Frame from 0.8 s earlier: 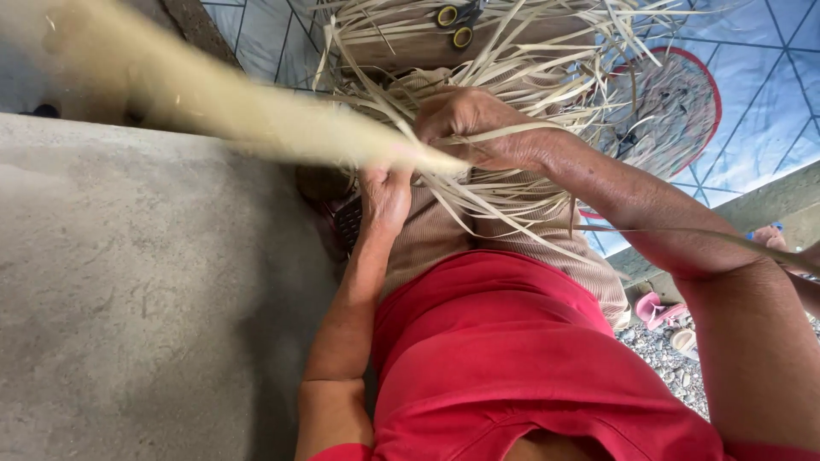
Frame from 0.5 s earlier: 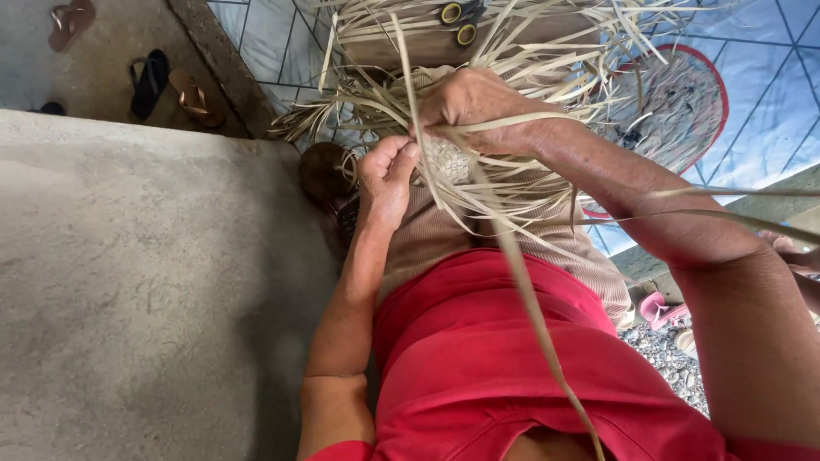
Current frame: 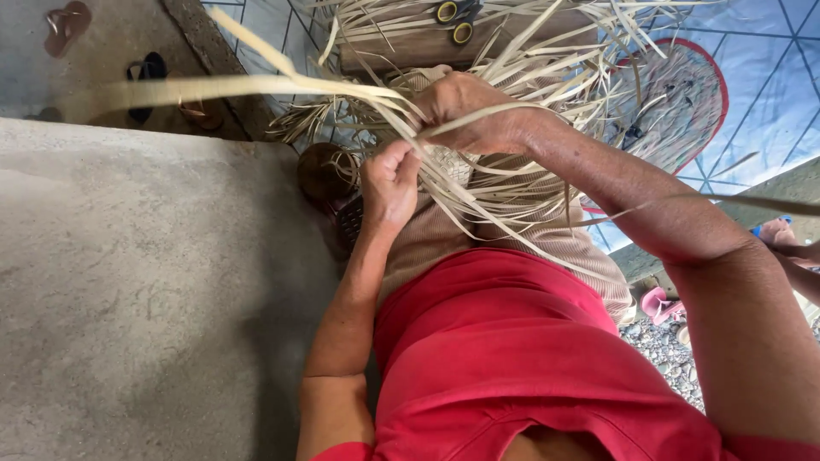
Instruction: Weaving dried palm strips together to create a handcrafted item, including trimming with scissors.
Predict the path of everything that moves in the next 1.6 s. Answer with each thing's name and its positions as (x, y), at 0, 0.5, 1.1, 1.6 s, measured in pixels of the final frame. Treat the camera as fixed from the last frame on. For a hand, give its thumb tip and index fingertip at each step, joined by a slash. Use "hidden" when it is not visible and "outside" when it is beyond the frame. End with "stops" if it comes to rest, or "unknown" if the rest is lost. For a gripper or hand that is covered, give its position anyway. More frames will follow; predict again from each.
right hand: (427, 139)/(426, 139) (421, 138)/(426, 139) (443, 136)/(437, 132) (457, 144)/(432, 139)

